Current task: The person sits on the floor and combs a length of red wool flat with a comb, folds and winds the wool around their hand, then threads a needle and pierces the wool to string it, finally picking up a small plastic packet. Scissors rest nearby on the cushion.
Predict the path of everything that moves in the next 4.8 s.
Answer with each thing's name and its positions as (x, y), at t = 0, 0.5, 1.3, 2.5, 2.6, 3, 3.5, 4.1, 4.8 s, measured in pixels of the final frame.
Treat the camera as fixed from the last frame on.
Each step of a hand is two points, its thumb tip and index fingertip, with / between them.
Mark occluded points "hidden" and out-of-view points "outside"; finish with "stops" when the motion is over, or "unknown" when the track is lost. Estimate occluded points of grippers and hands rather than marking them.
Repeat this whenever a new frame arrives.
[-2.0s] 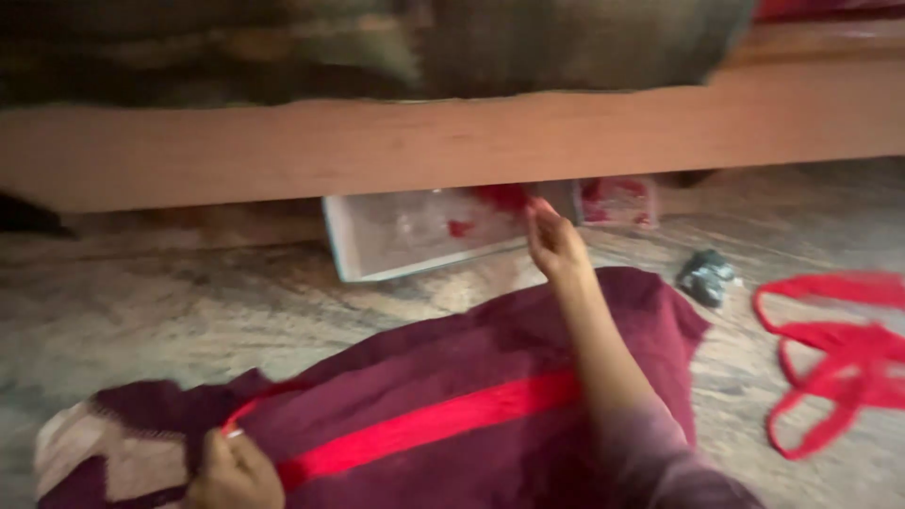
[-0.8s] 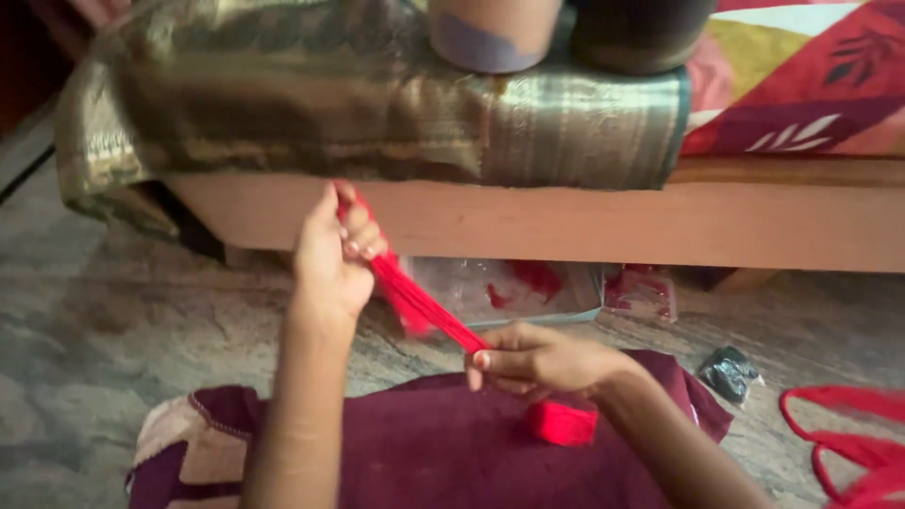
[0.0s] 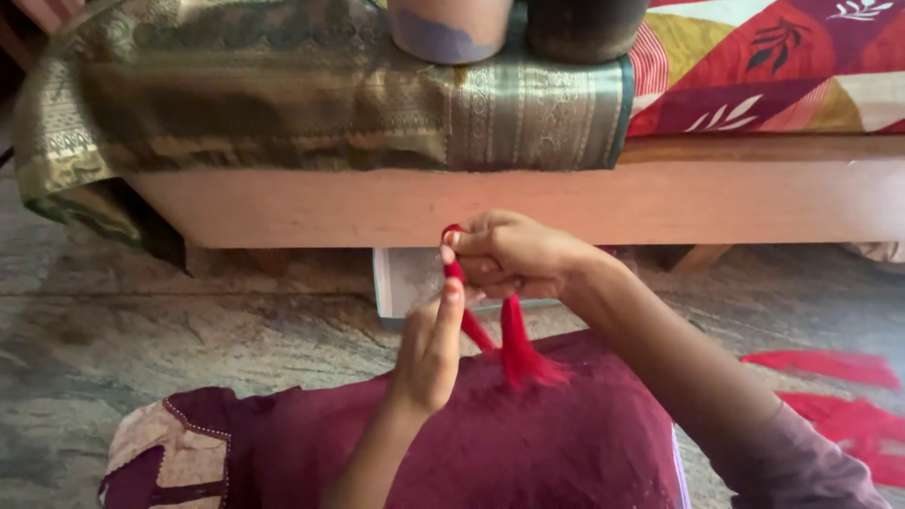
large red wool bundle: (481, 297) (462, 289) (474, 242) (473, 229) (475, 230) (471, 221) (477, 226) stops
left hand: (448, 282)/(480, 280) (461, 169)/(521, 162) (502, 153)/(551, 158) (517, 120)/(553, 133) (522, 116)/(557, 133) (533, 97)/(563, 108) (529, 102)/(554, 114) (534, 95)/(561, 108) (497, 94)/(542, 112)
right hand: (453, 243)/(458, 262) (501, 298)/(486, 283) (506, 240)/(491, 219) (521, 236)/(518, 230) (522, 237)/(519, 229) (525, 251)/(522, 229) (513, 252)/(504, 246) (507, 257)/(514, 246) (541, 273)/(528, 261)

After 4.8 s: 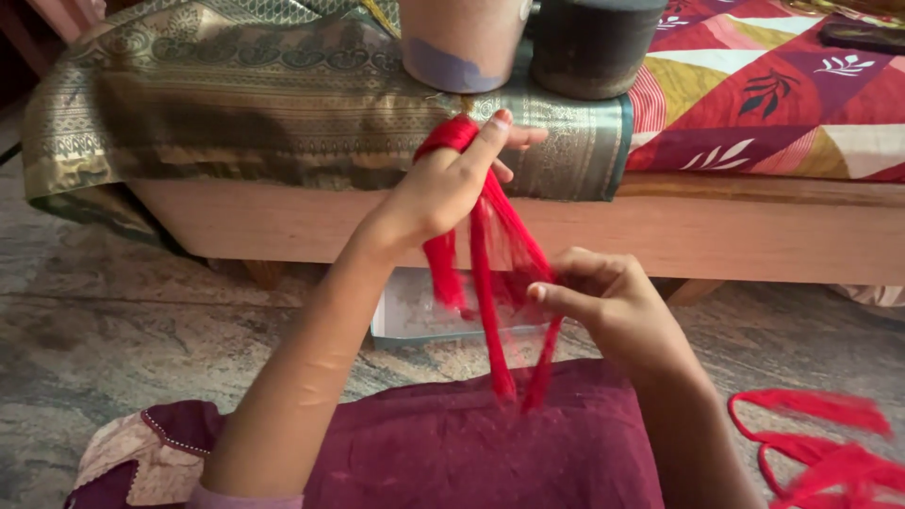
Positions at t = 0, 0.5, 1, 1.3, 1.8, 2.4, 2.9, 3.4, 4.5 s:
large red wool bundle: (478, 240) (463, 249) (469, 253) (468, 253) (464, 253) (454, 248) (466, 260) (435, 243) (426, 254)
left hand: (499, 117)/(541, 135) (483, 127)/(526, 148) (497, 140)/(536, 160) (499, 147)/(540, 169) (477, 139)/(523, 170) (491, 139)/(542, 180) (521, 140)/(547, 198) (448, 83)/(496, 150) (447, 81)/(464, 152)
right hand: (536, 293)/(524, 280) (560, 273)/(543, 265) (506, 263)/(498, 244) (526, 243)/(512, 229) (514, 258)/(505, 253) (498, 354)/(471, 342) (517, 458)/(461, 408) (520, 507)/(461, 449) (513, 479)/(478, 432)

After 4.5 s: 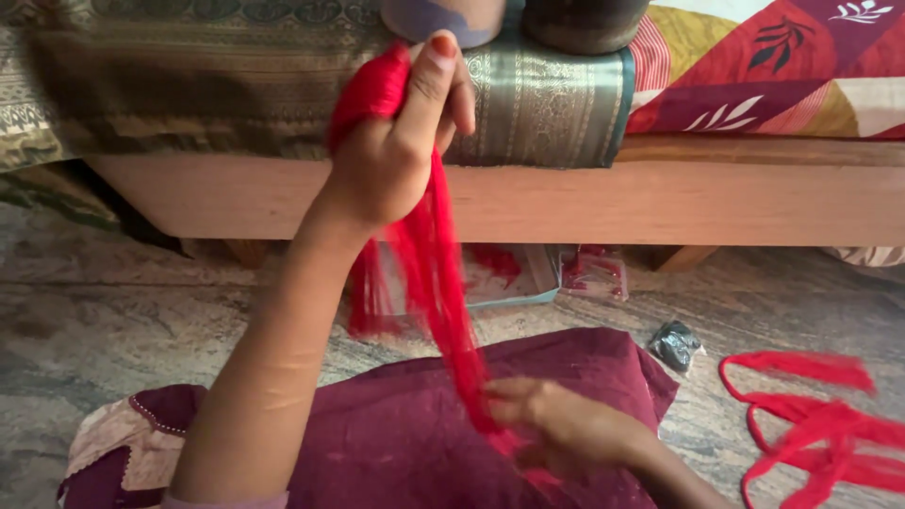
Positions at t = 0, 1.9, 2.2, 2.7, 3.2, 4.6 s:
large red wool bundle: (417, 240) (411, 232) (412, 227) (422, 258) (424, 248) (395, 238)
left hand: (434, 40)/(456, 126) (419, 61)/(427, 134) (479, 112)/(470, 178) (485, 134)/(501, 177) (472, 119)/(498, 159) (413, 80)/(475, 111)

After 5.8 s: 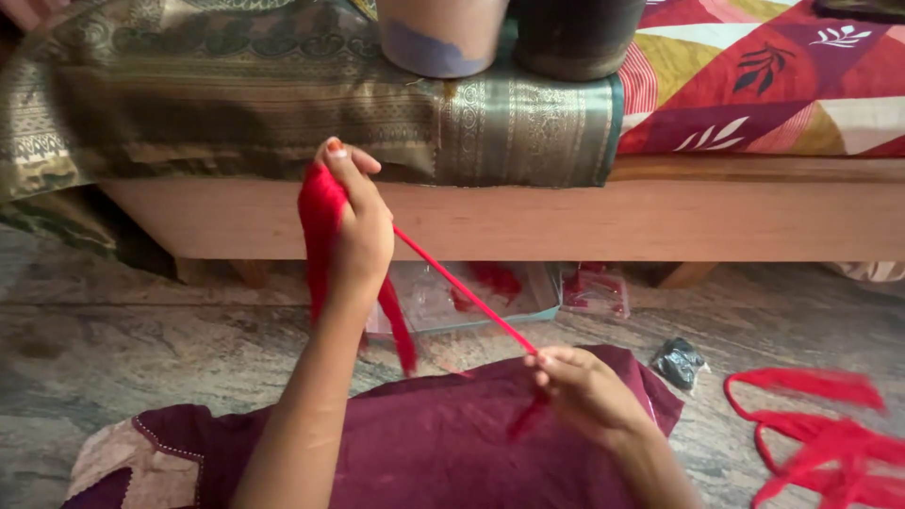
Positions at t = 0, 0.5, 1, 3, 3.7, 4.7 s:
large red wool bundle: (328, 247) (323, 250) (444, 269) (390, 383) (415, 306) (444, 272)
left hand: (336, 146)/(371, 172) (291, 134)/(334, 157) (489, 205)/(493, 218) (259, 344)/(249, 327) (444, 191)/(494, 206) (486, 143)/(516, 174)
right hand: (544, 360)/(533, 362) (636, 391)/(628, 392) (491, 282)/(475, 269) outside (684, 389)/(691, 385) (487, 246)/(476, 228)

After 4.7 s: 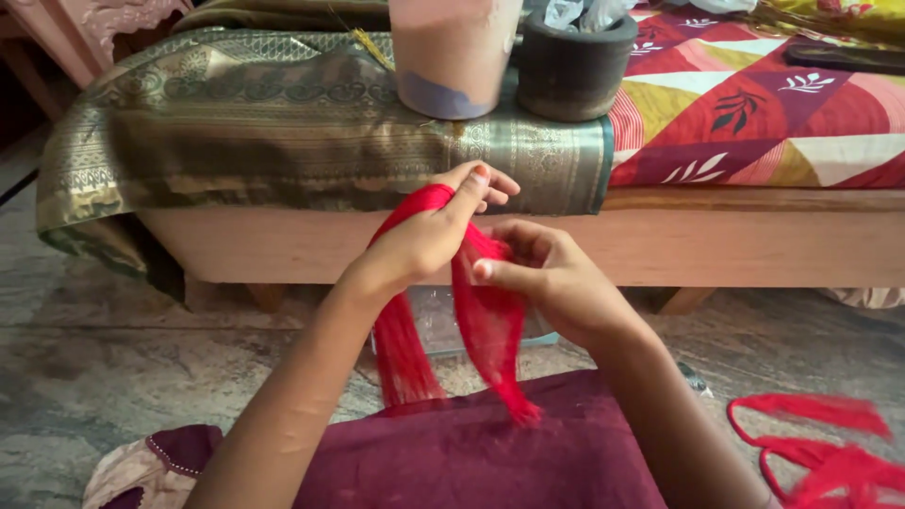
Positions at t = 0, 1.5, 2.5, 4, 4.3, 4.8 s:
large red wool bundle: (445, 283) (419, 296) (383, 301) (428, 279) (416, 287) (433, 280)
left hand: (483, 168)/(510, 195) (465, 178)/(483, 210) (401, 195)/(418, 204) (460, 172)/(476, 202) (464, 174)/(484, 211) (478, 228)/(483, 243)
right hand: (484, 259)/(474, 243) (511, 504)/(472, 493) (482, 325)/(468, 334) (505, 280)/(494, 286) (541, 356)/(527, 365) (582, 397)/(578, 390)

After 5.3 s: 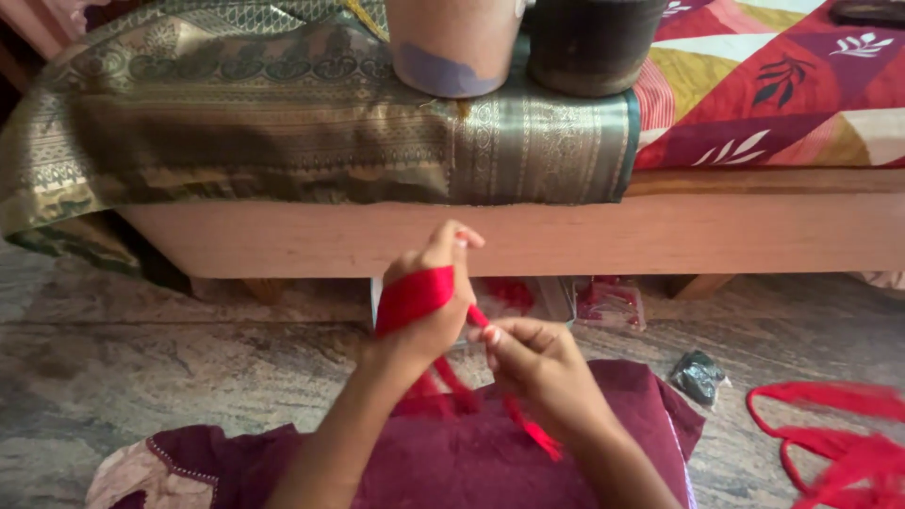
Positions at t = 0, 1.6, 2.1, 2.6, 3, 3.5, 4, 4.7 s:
large red wool bundle: (424, 318) (358, 387) (374, 381) (402, 370) (445, 354) (467, 270) (477, 270) (481, 253)
left hand: (467, 243)/(480, 248) (236, 323)/(234, 316) unknown
right hand: (489, 336)/(471, 341) outside unknown

